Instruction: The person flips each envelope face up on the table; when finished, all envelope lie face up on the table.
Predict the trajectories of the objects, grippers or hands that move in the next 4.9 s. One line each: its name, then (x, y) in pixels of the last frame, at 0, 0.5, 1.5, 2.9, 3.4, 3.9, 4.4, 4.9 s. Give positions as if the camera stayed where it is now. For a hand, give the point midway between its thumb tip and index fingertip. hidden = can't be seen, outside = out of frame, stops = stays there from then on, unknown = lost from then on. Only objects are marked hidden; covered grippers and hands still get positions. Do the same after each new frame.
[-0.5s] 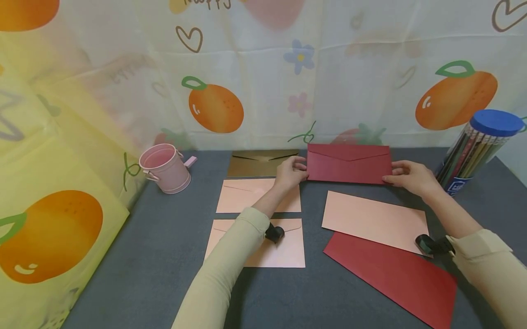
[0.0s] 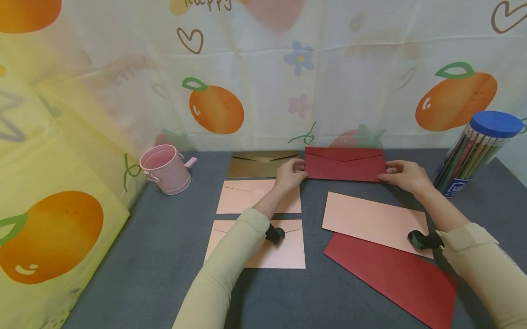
left hand: (301, 167) (303, 167) (306, 171) (309, 173) (321, 189) (330, 219) stops
right hand: (375, 169) (372, 169) (372, 170) (375, 172) (382, 179) (384, 206) (386, 227) (387, 228)

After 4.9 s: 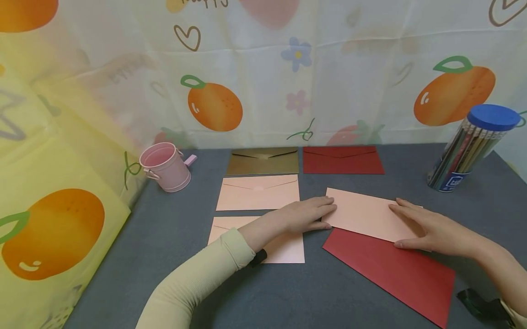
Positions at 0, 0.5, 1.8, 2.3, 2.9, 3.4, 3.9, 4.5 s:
pale pink envelope: (375, 218) (375, 216) (380, 204) (376, 198) (373, 194) (369, 190) (359, 186) (354, 189)
left hand: (327, 217) (328, 216) (325, 202) (320, 195) (314, 199) (313, 199) (307, 192) (305, 193)
right hand: (385, 223) (384, 224) (398, 206) (403, 200) (402, 204) (397, 204) (393, 193) (390, 193)

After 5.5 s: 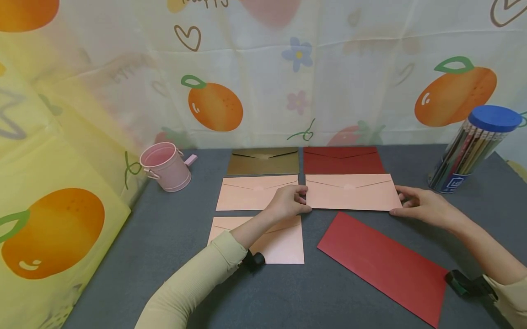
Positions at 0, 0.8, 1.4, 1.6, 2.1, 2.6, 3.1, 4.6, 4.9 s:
red envelope: (384, 264) (384, 264) (384, 264) (384, 264) (384, 264) (384, 264) (384, 264) (387, 252) (388, 248)
left hand: (304, 198) (304, 199) (320, 208) (327, 219) (331, 238) (330, 245) (330, 245) (330, 240) (328, 235)
right hand: (385, 198) (384, 200) (391, 202) (391, 211) (386, 246) (390, 272) (388, 273) (409, 267) (413, 260)

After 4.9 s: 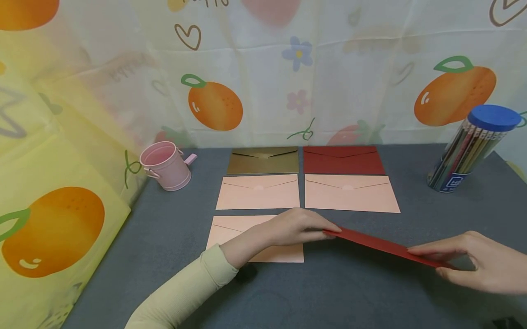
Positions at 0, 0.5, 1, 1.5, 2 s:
red envelope: (387, 247) (383, 234) (373, 233) (366, 236) (363, 239)
left hand: (328, 234) (322, 224) (317, 216) (310, 221) (304, 225)
right hand: (412, 259) (420, 241) (409, 222) (403, 225) (397, 229)

